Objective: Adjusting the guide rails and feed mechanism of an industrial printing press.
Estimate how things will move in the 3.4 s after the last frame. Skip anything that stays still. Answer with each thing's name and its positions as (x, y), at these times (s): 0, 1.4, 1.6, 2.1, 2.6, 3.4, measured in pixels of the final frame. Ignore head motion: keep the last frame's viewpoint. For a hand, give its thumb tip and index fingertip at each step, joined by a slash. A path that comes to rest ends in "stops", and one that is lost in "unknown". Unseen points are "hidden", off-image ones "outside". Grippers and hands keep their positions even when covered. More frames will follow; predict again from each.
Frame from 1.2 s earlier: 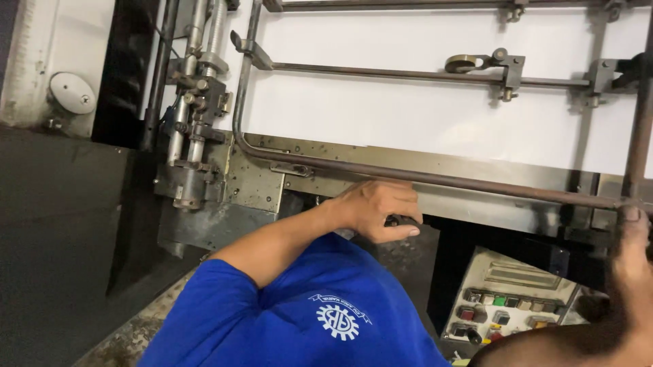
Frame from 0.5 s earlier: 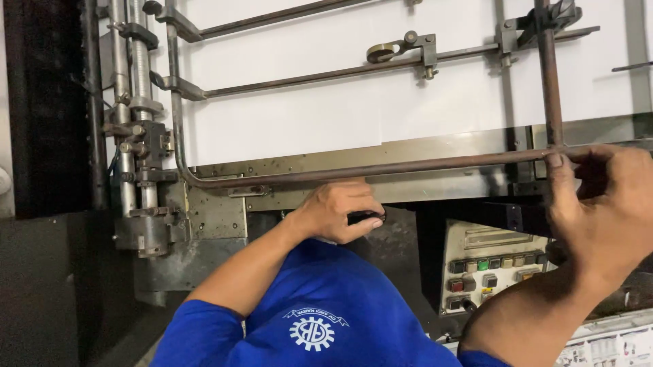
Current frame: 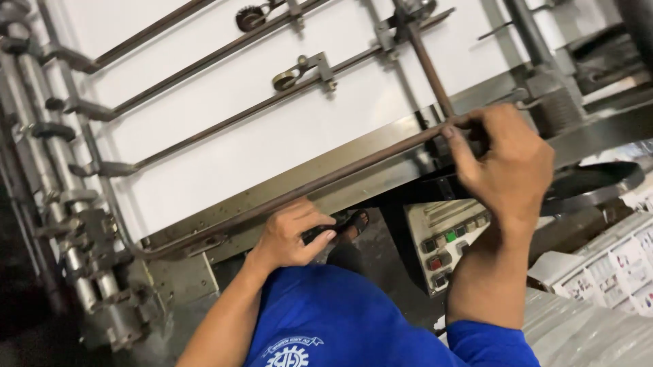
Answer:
right hand: (450, 127)/(472, 123) (470, 143)/(484, 137) (491, 138)/(493, 154) (484, 137)/(495, 146) (468, 131)/(492, 130) (460, 122)/(490, 121)

